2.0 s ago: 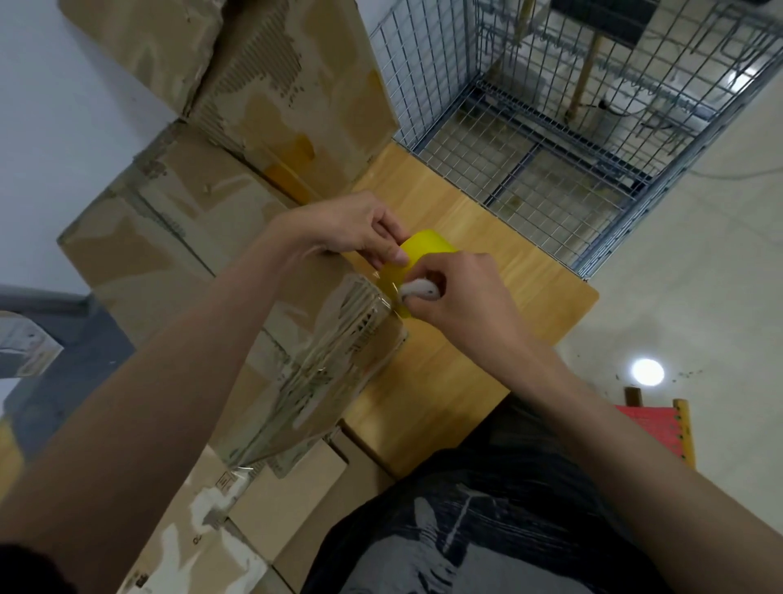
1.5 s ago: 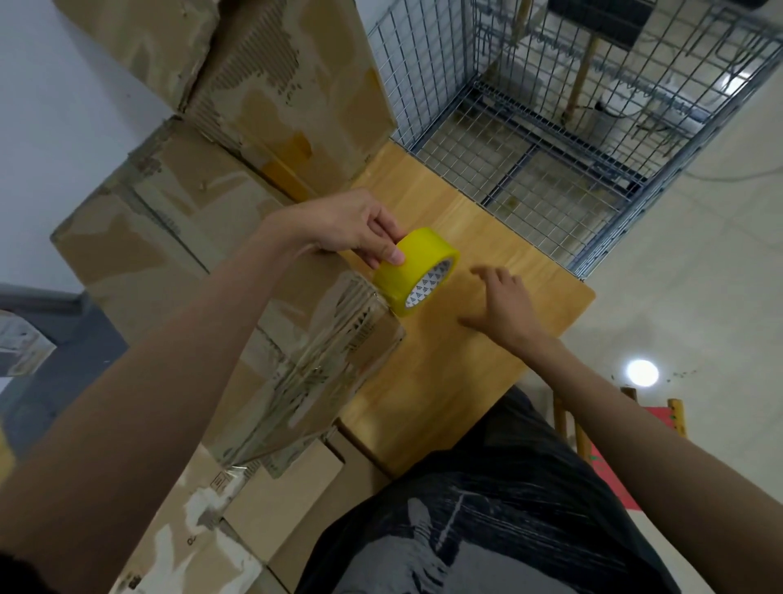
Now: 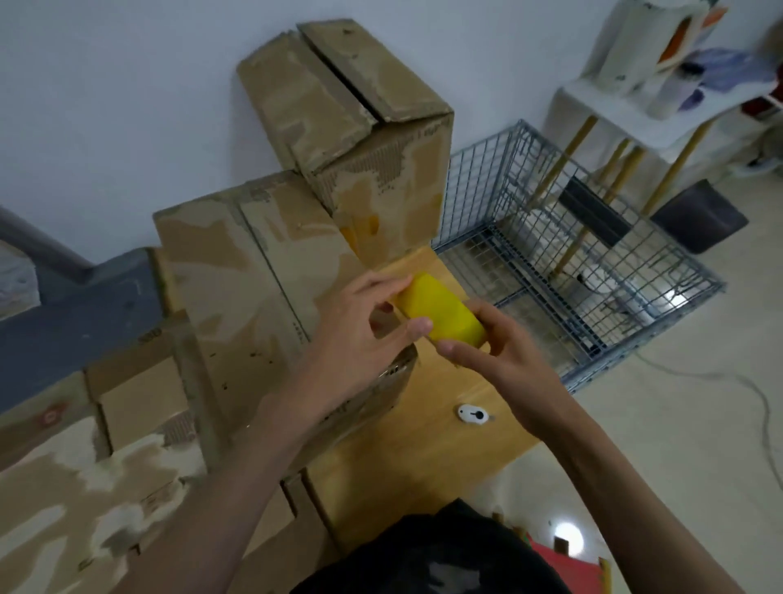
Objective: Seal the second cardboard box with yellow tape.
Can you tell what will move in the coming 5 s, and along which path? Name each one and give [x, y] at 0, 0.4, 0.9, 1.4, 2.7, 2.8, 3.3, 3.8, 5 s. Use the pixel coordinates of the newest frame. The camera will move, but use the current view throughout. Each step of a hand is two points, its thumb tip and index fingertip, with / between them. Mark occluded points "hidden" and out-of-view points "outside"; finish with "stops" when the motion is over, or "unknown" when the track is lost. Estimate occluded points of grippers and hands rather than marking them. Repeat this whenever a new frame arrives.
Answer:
yellow tape roll: [439, 314] [391, 341] [416, 338] [447, 331] [499, 319] [504, 322] [513, 313] [472, 332] [447, 394]
left hand: [434, 317]/[413, 270] [395, 326]/[379, 282] [407, 310]/[392, 301] [424, 307]/[406, 308] [430, 302]/[434, 311] [447, 310]/[443, 314] [462, 299]/[463, 293] [422, 296]/[418, 287] [361, 398]/[342, 383]
right hand: [436, 339]/[437, 317] [395, 379]/[414, 359] [406, 379]/[429, 361] [436, 374]/[448, 351] [471, 341]/[460, 318] [478, 341]/[464, 318] [486, 323]/[487, 313] [468, 343]/[462, 317] [410, 353]/[416, 360]

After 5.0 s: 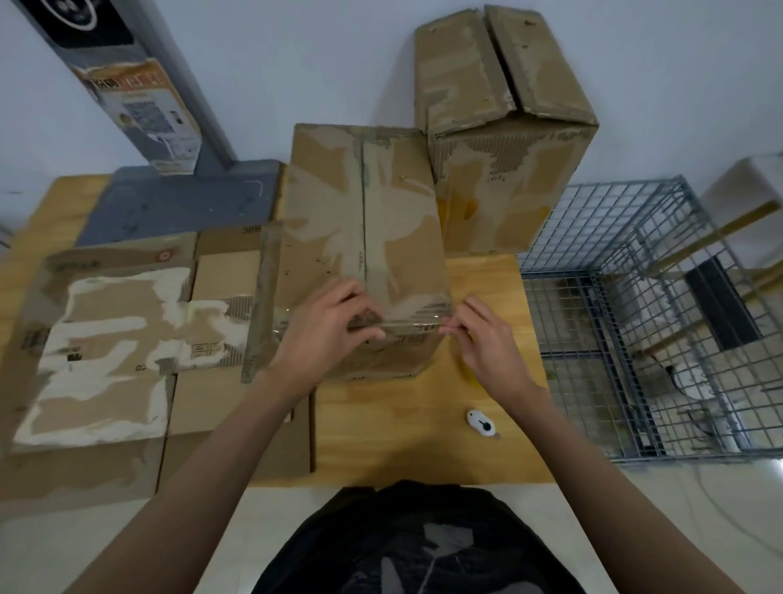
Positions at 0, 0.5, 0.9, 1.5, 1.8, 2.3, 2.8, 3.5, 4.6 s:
yellow tape roll: [466, 361] [466, 361] [466, 361] [466, 361] [466, 361] [466, 361] [466, 361] [466, 361] [451, 352]
cardboard box with green logo: [363, 245] [363, 245] [363, 245] [363, 245] [363, 245] [363, 245] [321, 238] [282, 251] [217, 263]
left hand: [385, 335]/[376, 316] [295, 341]/[276, 321] [276, 338]/[275, 316] [344, 339]/[342, 302] [371, 325]/[357, 305] [356, 325]/[366, 312] [252, 276]/[220, 273] [189, 309]/[141, 302] [411, 317]/[414, 271]
right hand: [446, 321]/[448, 331] [440, 326]/[450, 336] [442, 322]/[442, 321] [429, 319]/[438, 321] [414, 327]/[423, 305] [401, 315]/[394, 292] [364, 278]/[389, 260] [401, 193]/[422, 186] [469, 327]/[458, 322]

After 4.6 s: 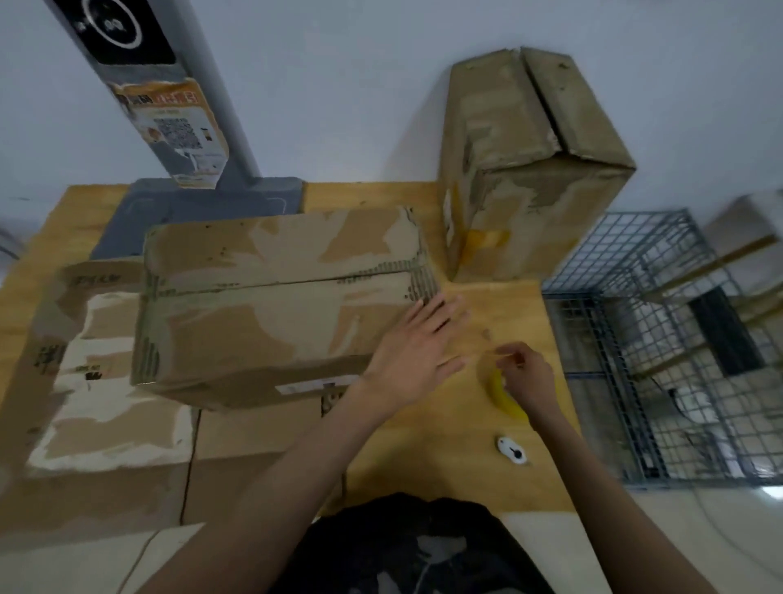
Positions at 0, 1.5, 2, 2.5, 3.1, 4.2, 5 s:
yellow tape roll: [503, 386] [520, 297] [506, 323] [493, 334] [463, 318] [462, 324] [466, 327]
left hand: [468, 351]/[468, 305] [505, 295]/[505, 288] [476, 247]/[478, 252] [414, 184]/[410, 187] [425, 215]/[410, 199] [411, 251]/[431, 236] [417, 278]/[440, 256]
right hand: [509, 358]/[497, 351] [512, 331]/[511, 321] [508, 290]/[506, 321] [508, 308]/[488, 324] [474, 287]/[461, 306] [470, 296]/[458, 307] [480, 313]/[462, 319]

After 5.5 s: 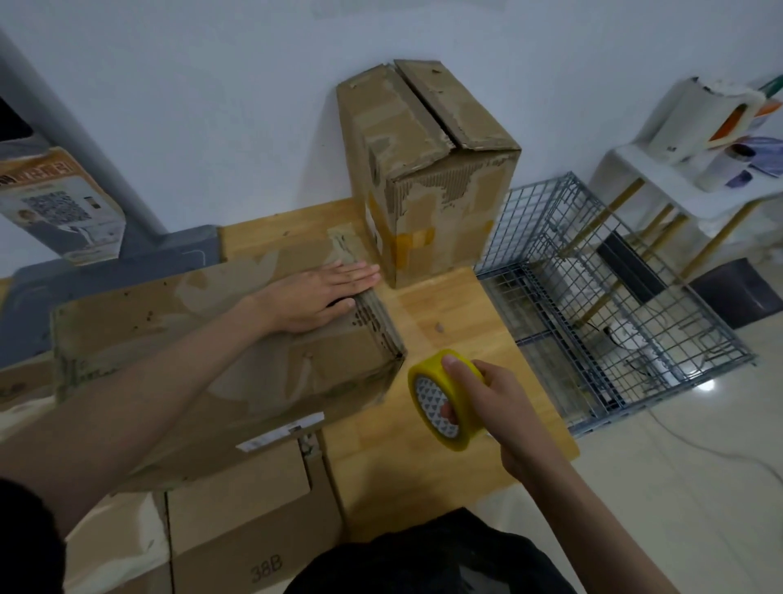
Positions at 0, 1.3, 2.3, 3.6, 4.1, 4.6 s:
yellow tape roll: [445, 398] [425, 394] [425, 404] [432, 416] stops
small white box cutter: hidden hidden [480, 360] [460, 359] [499, 412] hidden
left hand: [355, 299]/[377, 273] [395, 307]/[371, 264] [445, 396]/[447, 400] stops
right hand: [448, 353]/[439, 378] [469, 387]/[459, 396] [462, 361]/[458, 348] [453, 360]/[442, 364] [497, 409]/[489, 404] [427, 379]/[424, 381]

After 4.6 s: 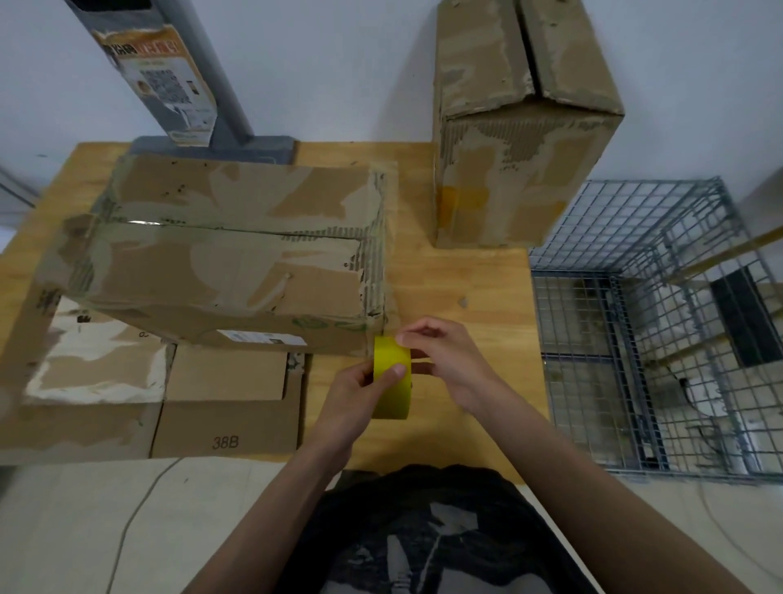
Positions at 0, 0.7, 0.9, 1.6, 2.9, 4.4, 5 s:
yellow tape roll: [391, 376] [463, 389] [483, 386] [457, 334] [466, 346] stops
left hand: [399, 362]/[407, 365] [449, 352]/[451, 358] [472, 351]/[475, 358] [396, 280]/[400, 276] [373, 288]/[391, 290] [387, 191]/[395, 205] [388, 236]/[403, 229]
right hand: [395, 335]/[394, 337] [458, 388]/[477, 347] [476, 372]/[490, 364] [454, 340]/[463, 305] [380, 300]/[387, 306] [384, 299]/[389, 264] [385, 296]/[381, 300]

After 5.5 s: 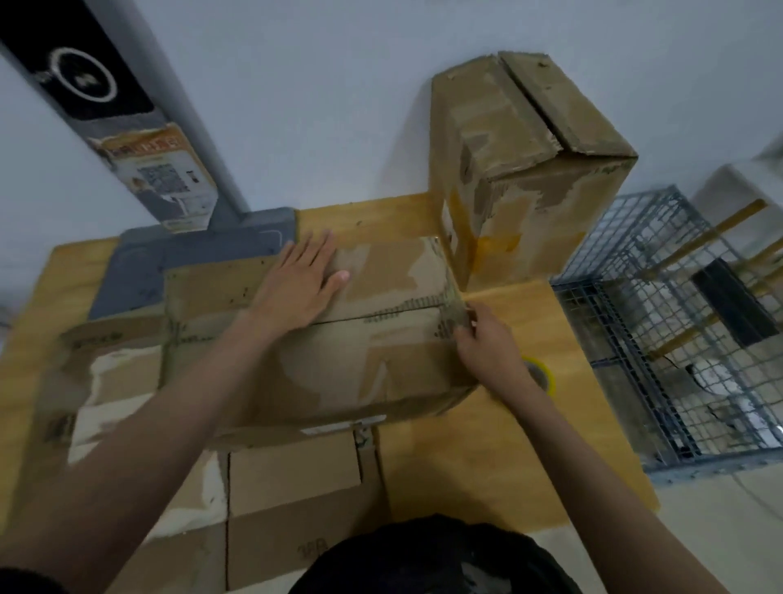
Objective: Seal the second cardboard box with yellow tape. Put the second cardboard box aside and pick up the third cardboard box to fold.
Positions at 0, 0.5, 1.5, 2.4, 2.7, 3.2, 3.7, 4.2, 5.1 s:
cardboard box with green logo: [318, 337] [317, 345] [332, 343] [333, 336] [335, 329] [267, 192] [306, 295] [347, 288] [367, 273]
left hand: [345, 271]/[332, 234] [205, 316]/[138, 294] [188, 307]/[188, 325] [194, 368]/[224, 367] [239, 321]/[232, 324] [82, 244]/[84, 244] [127, 365]/[185, 350] [200, 358]/[209, 331] [364, 325]/[293, 269]
right hand: [461, 325]/[464, 301] [391, 297]/[431, 260] [417, 294]/[438, 269] [450, 326]/[456, 321] [443, 306]/[450, 314] [440, 246]/[447, 214] [415, 311]/[439, 298] [417, 271]/[438, 255] [406, 305]/[455, 270]

